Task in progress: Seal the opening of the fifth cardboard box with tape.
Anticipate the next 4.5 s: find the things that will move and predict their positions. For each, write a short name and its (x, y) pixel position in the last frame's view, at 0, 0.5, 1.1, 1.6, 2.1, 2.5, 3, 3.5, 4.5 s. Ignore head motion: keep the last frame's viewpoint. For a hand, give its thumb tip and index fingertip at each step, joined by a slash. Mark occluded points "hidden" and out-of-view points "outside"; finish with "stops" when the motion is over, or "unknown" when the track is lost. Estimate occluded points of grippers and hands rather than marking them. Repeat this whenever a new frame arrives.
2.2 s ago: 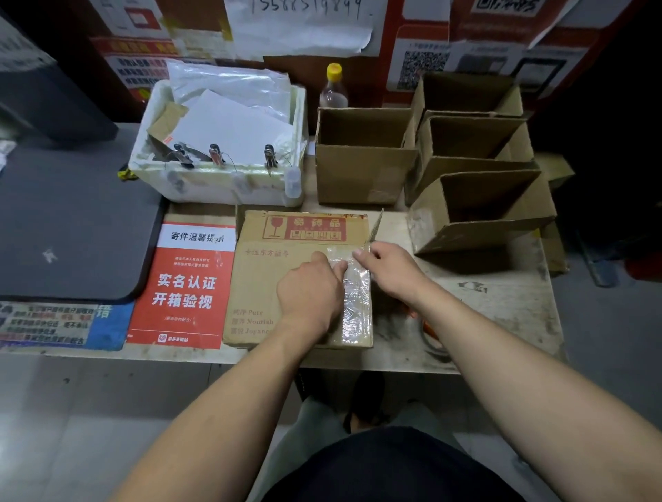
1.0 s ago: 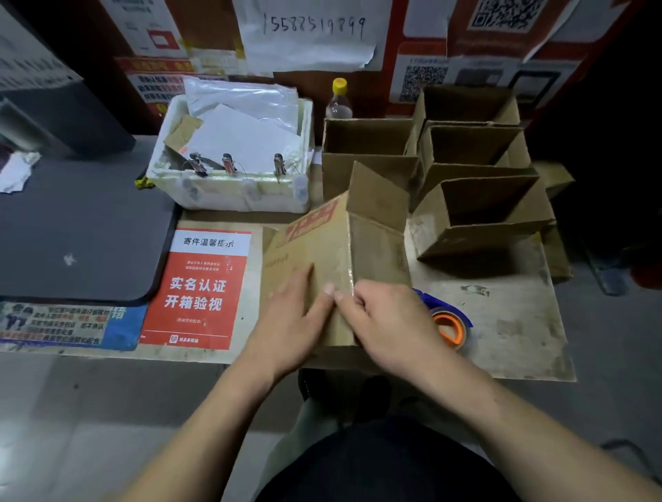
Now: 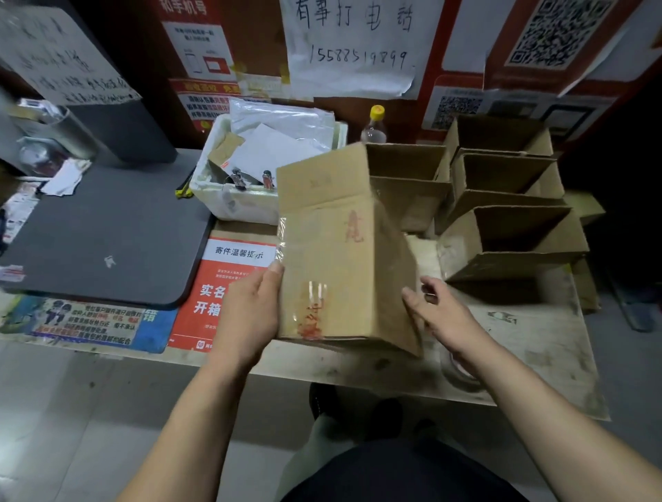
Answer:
cardboard box with red print: (343, 261) (349, 307) (343, 309) (341, 309) (340, 309) (343, 309) stops
left hand: (276, 262)/(281, 302) (296, 274)/(315, 296) (301, 279)/(296, 290) (290, 276)/(285, 291) (291, 275)/(285, 293) (294, 276)/(285, 290) stops
right hand: (400, 284)/(413, 276) (392, 305)/(396, 295) (396, 291)/(405, 301) (397, 277)/(409, 301) (400, 278)/(391, 289) (399, 279)/(395, 294) (403, 297)/(398, 309) (412, 303)/(403, 320) (400, 322)/(412, 335)

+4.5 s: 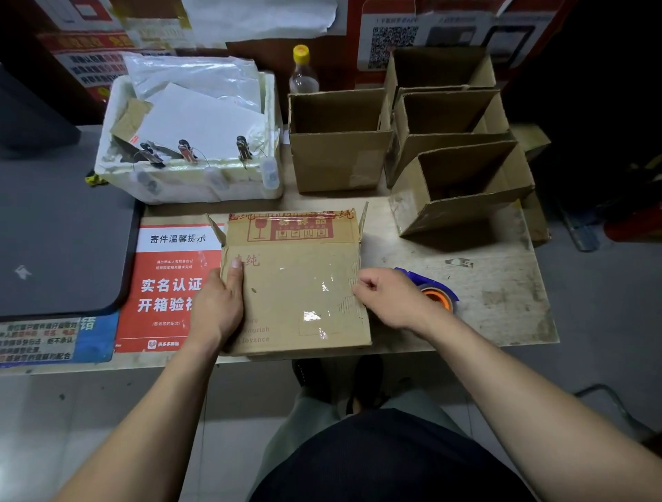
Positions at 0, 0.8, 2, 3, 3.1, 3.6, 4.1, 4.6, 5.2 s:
cardboard box with red print: (296, 284) (293, 281) (296, 278) (300, 277) (299, 276) (285, 274) stops
blue and orange tape dispenser: (432, 295) (432, 295) (432, 295) (432, 295) (432, 295) (432, 295) (422, 298) (420, 276) (439, 279)
left hand: (236, 257)/(230, 274) (232, 259)/(225, 274) (339, 197)/(325, 208) (336, 201)/(325, 207) (337, 200)/(325, 204) (306, 277)/(291, 262) (294, 302)/(279, 279) (373, 249)/(379, 269) (311, 243)/(310, 257)
right hand: (354, 287)/(367, 299) (353, 275)/(356, 294) (356, 257)/(350, 239) (346, 259)/(360, 278) (346, 253)/(360, 273) (346, 238)/(352, 251) (430, 301)/(427, 279) (425, 297)/(421, 236) (460, 290)/(437, 244)

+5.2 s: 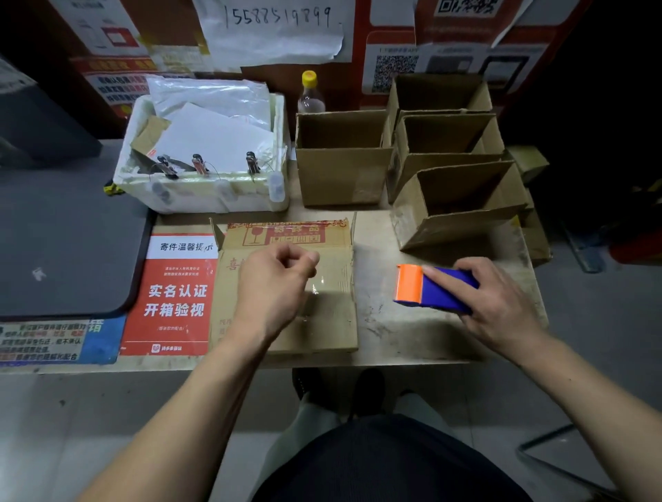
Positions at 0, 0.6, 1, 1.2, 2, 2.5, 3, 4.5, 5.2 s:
blue and orange tape dispenser: (434, 290) (426, 318) (426, 318) (426, 318) (426, 318) (426, 318) (426, 318) (412, 299) (421, 291)
left hand: (312, 251)/(310, 264) (386, 247)/(377, 253) (322, 238)/(318, 246) (326, 241)/(317, 250) (328, 249)/(301, 255) (336, 246)/(302, 253) (339, 248)/(305, 246) (343, 278)/(333, 274) (317, 257)/(320, 273)
right hand: (456, 302)/(432, 256) (412, 244)/(390, 244) (372, 259)/(375, 267) (376, 247)/(373, 265) (352, 250)/(351, 272) (351, 249)/(351, 269) (349, 263)/(353, 283) (413, 302)/(425, 287) (435, 303)/(426, 260)

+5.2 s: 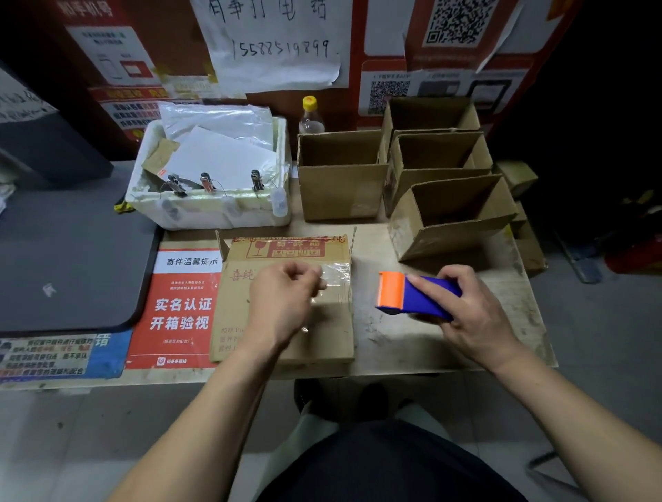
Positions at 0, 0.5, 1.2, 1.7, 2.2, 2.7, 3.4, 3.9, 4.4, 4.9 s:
blue and orange tape dispenser: (417, 296) (427, 326) (408, 306) stops
left hand: (318, 266)/(322, 281) (363, 252)/(357, 257) (332, 286)/(329, 294) (331, 281)/(317, 287) (326, 287)/(309, 299) (340, 282)/(288, 262) (319, 288)/(287, 267) (310, 286)/(288, 267) (312, 282)/(291, 271) (319, 261)/(288, 266)
right hand: (431, 309)/(421, 267) (432, 327)/(417, 306) (357, 311)/(358, 303) (364, 290)/(372, 296) (357, 296)/(362, 301) (347, 288)/(345, 298) (344, 282)/(336, 300) (337, 290)/(346, 311) (336, 293)/(347, 306) (334, 288)/(347, 296)

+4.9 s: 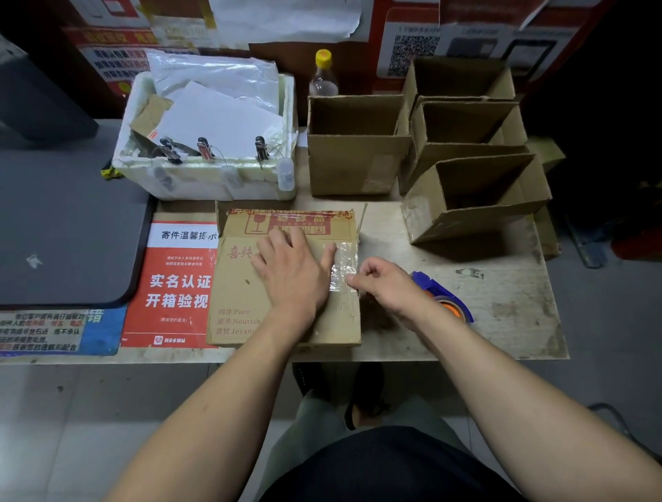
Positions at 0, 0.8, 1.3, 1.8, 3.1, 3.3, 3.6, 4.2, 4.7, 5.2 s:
blue and orange tape dispenser: (443, 302) (443, 316) (434, 299) (429, 315) (440, 324) stops
left hand: (331, 244)/(296, 247) (329, 282)/(308, 265) (375, 260)/(381, 283) (341, 276)/(338, 289) (340, 287)/(326, 301) (342, 295)/(322, 307) (340, 294)/(318, 305) (339, 286)/(297, 301) (326, 282)/(301, 295) (324, 291)/(295, 303)
right hand: (346, 274)/(359, 283) (447, 311)/(452, 301) (426, 315)/(422, 262) (446, 312)/(426, 285) (379, 294)/(380, 304) (370, 298)/(368, 308) (367, 290)/(365, 305) (360, 286)/(361, 306) (362, 291)/(359, 299) (343, 286)/(356, 310)

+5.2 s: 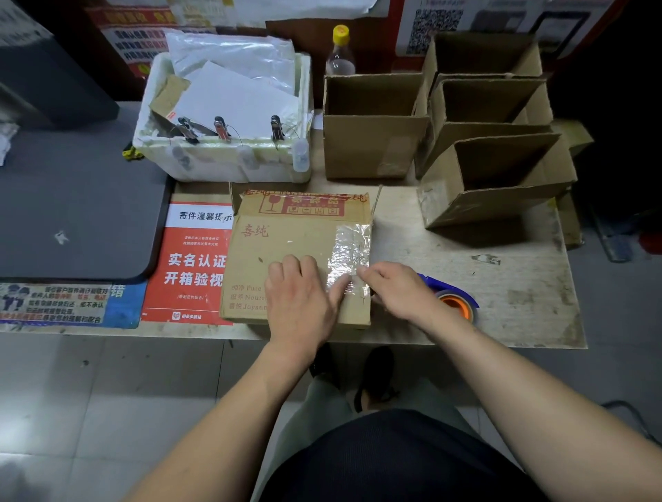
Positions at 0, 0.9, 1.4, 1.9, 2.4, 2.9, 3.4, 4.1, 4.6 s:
cardboard box with red print: (299, 259) (304, 244) stops
blue and orange tape dispenser: (451, 301) (451, 301) (440, 308) (436, 288) (434, 290) (442, 300) stops
left hand: (337, 269)/(308, 280) (340, 257)/(315, 263) (338, 256)/(316, 261) (388, 254)/(395, 275) (389, 261)/(384, 266) (399, 228)/(391, 237) (346, 274)/(336, 283) (368, 272)/(318, 274) (331, 267)/(325, 263)
right hand: (357, 265)/(369, 289) (355, 267)/(374, 282) (447, 302)/(451, 292) (442, 305)/(436, 255) (456, 295)/(436, 263) (441, 259)/(419, 237) (391, 292)/(397, 292) (370, 278)/(367, 277) (363, 273)/(373, 292)

